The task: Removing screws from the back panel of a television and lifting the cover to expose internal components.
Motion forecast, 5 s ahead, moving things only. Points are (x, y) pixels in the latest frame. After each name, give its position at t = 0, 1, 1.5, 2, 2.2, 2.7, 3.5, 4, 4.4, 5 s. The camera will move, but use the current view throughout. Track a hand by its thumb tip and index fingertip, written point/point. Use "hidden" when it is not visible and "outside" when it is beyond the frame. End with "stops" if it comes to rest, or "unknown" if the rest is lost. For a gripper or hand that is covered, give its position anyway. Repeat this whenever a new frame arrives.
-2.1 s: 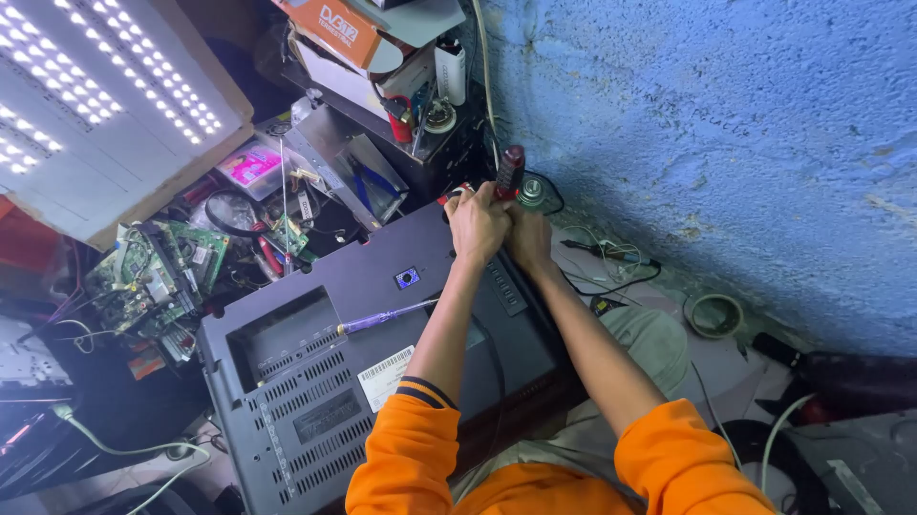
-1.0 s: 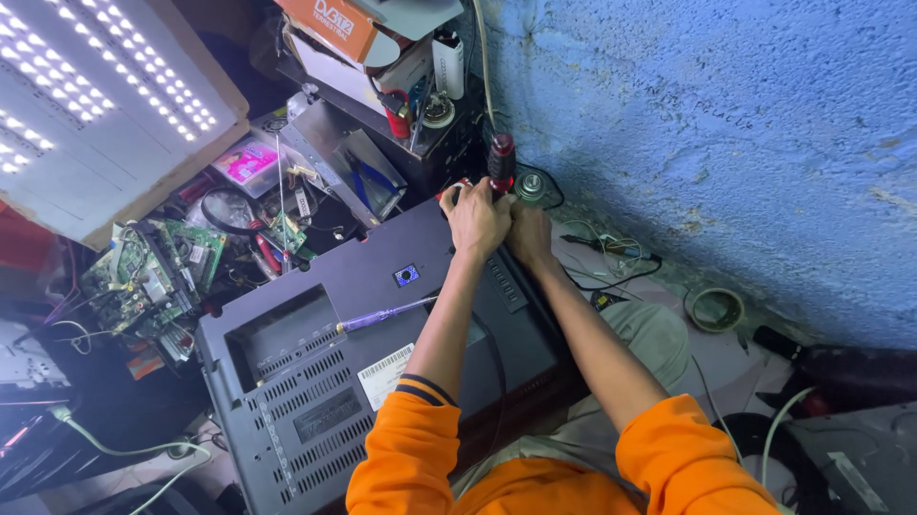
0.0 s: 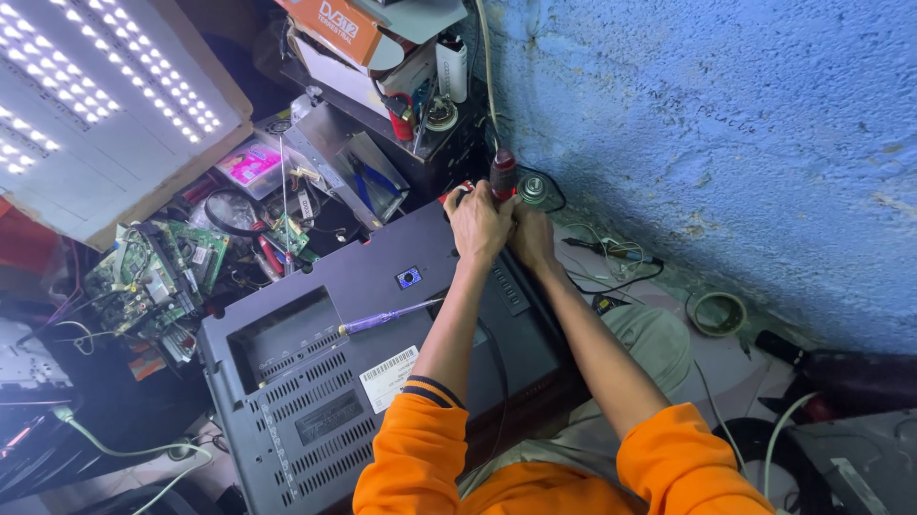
red and black screwdriver: (503, 179) (495, 174) (493, 172) (467, 200) (462, 221) (460, 227) (439, 215) (445, 307) (479, 306) (490, 297)
left hand: (514, 201)/(494, 201) (502, 196)/(493, 196) (503, 193)/(493, 194) (488, 192)/(481, 179) (474, 205)/(466, 185) (471, 207)/(465, 196) (458, 198)/(452, 184) (446, 279)/(444, 260) (449, 284)/(455, 272) (440, 291)/(455, 265)
right hand: (507, 218)/(505, 218) (508, 216)/(505, 212) (506, 209)/(501, 209) (514, 192)/(512, 185) (492, 164)/(490, 164) (450, 103)/(452, 93) (523, 236)/(518, 225) (515, 219)/(508, 209) (521, 221)/(511, 220) (511, 199)/(500, 200)

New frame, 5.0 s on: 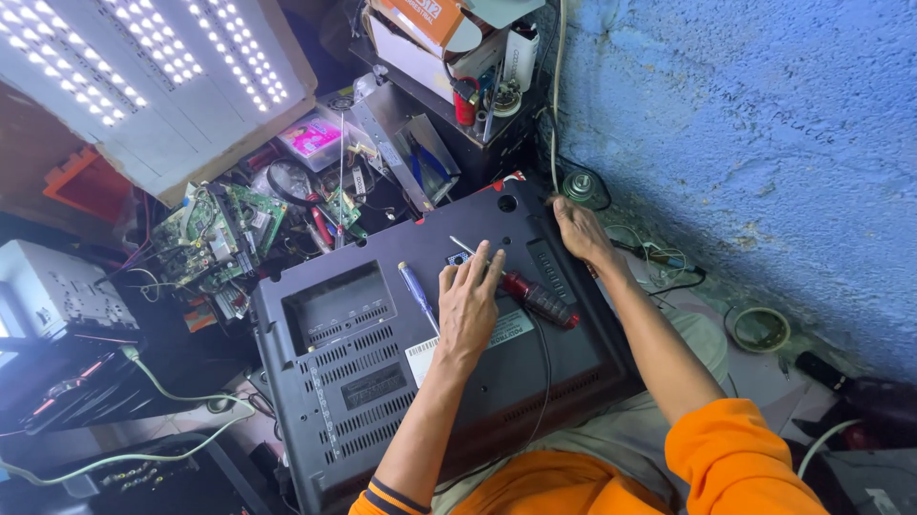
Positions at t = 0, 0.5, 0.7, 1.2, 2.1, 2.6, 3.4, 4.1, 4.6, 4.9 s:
left hand: (483, 279)/(500, 255) (420, 284)/(395, 257) (291, 380)/(248, 387) (274, 403)/(271, 384) (263, 346)/(261, 344) (264, 364)/(264, 367) (250, 297)/(260, 308) (245, 300)/(254, 312) stops
right hand: (559, 197)/(546, 197) (557, 210)/(548, 205) (561, 250)/(565, 224) (588, 258)/(574, 235) (581, 245)/(566, 226) (591, 262)/(577, 243) (556, 185)/(544, 186) (554, 190)/(547, 190) stops

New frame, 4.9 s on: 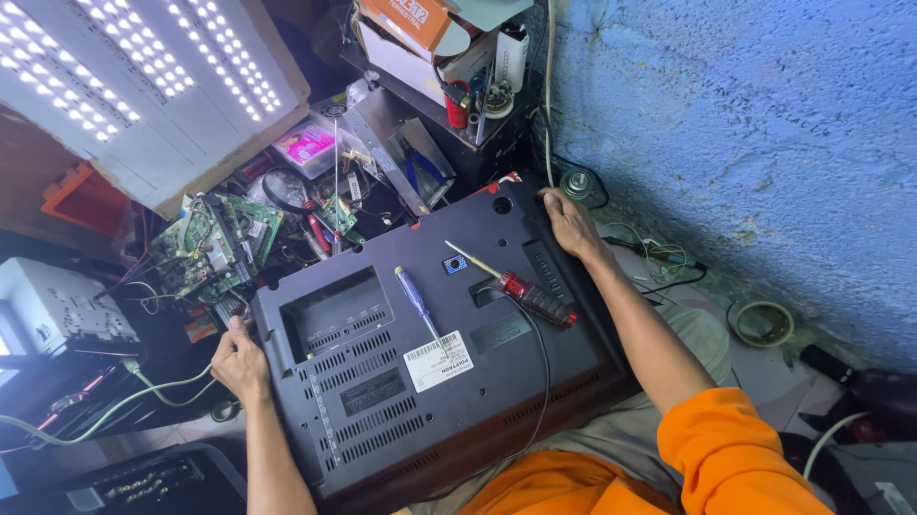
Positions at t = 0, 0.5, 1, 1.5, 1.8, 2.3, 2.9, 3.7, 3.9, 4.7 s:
red and black screwdriver: (520, 289) (520, 289) (495, 280) (427, 284) (393, 272) (327, 220) (314, 189) (307, 187) stops
left hand: (232, 313)/(249, 321) (308, 323)/(286, 320) (444, 287)/(433, 260) (447, 311)/(422, 256) (428, 289)/(377, 259) (349, 231)/(312, 213) (329, 216)/(298, 174) (333, 218)/(310, 197) (332, 219)/(309, 197) (334, 209)/(307, 204)
right hand: (549, 191)/(537, 190) (553, 256)/(547, 225) (497, 294)/(494, 260) (440, 282)/(427, 268) (408, 324)/(391, 258) (331, 252)/(324, 209) (318, 205)/(312, 180) (332, 210)/(320, 195) (334, 212)/(323, 200) (331, 172)/(332, 183)

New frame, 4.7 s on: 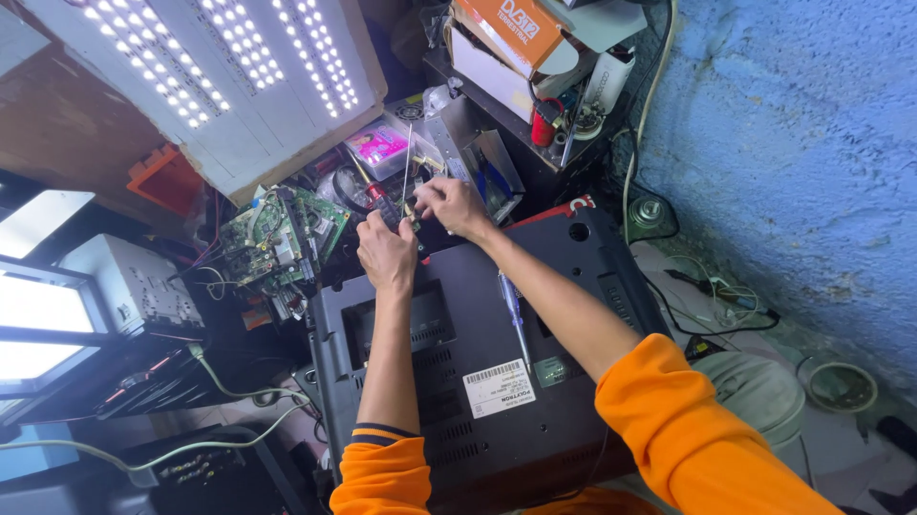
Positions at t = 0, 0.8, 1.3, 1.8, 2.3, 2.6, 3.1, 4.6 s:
black flat-screen television: (496, 363) (496, 363) (496, 363) (495, 369) (499, 370) (498, 374) (501, 373) (452, 322)
slim blue tester screwdriver: (513, 309) (513, 309) (458, 343) (310, 470) (312, 460) (304, 462) (300, 454) (202, 488)
left hand: (405, 221)/(379, 212) (506, 328)/(472, 291) (438, 390)/(445, 351) (327, 462)/(321, 467) (325, 461)/(327, 467) (320, 462)/(320, 462) (316, 455)/(315, 454) (236, 476)/(247, 459)
right hand: (413, 186)/(410, 197) (637, 343)/(626, 313) (667, 355)/(670, 328) (679, 364)/(672, 355) (684, 375)/(684, 356) (680, 381)/(672, 356) (688, 375)/(677, 372) (735, 333)/(733, 276)

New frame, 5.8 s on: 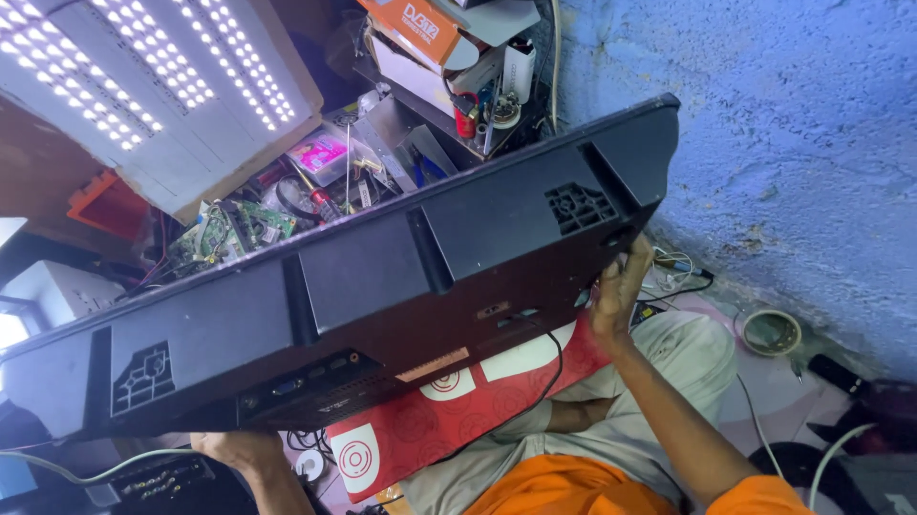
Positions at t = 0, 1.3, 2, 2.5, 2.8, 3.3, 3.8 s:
black flat-screen television: (387, 293) (382, 276) (404, 274) (411, 260) (417, 265) (423, 261) (429, 259)
slim blue tester screwdriver: hidden (149, 399) hidden hidden hidden hidden (147, 362)
left hand: (216, 385)/(211, 376) (213, 367)/(219, 374) (204, 369)/(216, 386) (198, 394)/(214, 418) (194, 378)/(214, 404) (172, 355)/(198, 389) (171, 363)/(196, 393)
right hand: (616, 261)/(621, 228) (273, 350)/(201, 246) (298, 296)/(242, 272) (301, 284)/(247, 260) (307, 292)/(251, 270) (309, 289)/(259, 260) (322, 300)/(264, 249)

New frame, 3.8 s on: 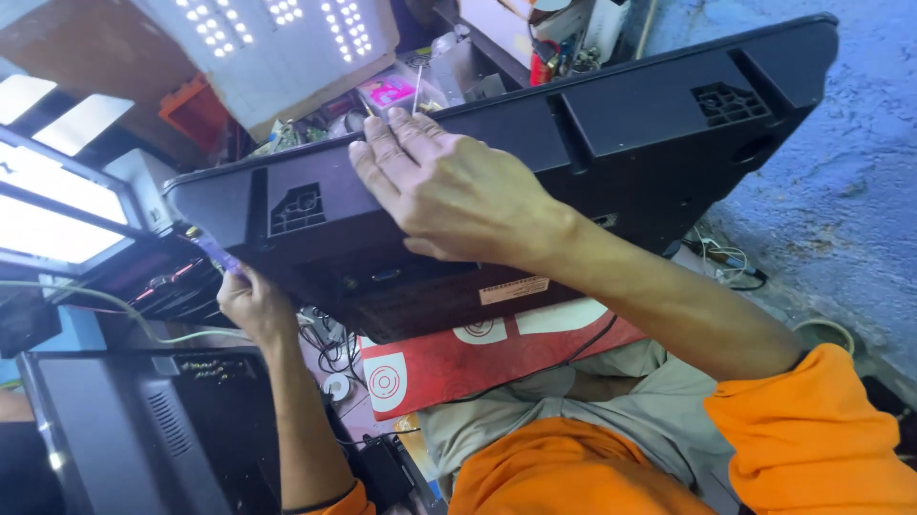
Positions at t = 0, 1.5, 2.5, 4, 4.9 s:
black flat-screen television: (494, 193) (503, 196) (505, 221) (496, 210) (494, 183)
slim blue tester screwdriver: (219, 255) (215, 270) (219, 280) (207, 278) (223, 279)
left hand: (239, 261)/(259, 292) (240, 264)/(260, 284) (241, 291)/(266, 290) (218, 263)/(268, 287) (237, 261)/(281, 266)
right hand: (398, 204)/(355, 144) (437, 245)/(374, 157) (412, 245)/(366, 199) (429, 260)/(367, 184) (421, 234)/(362, 146)

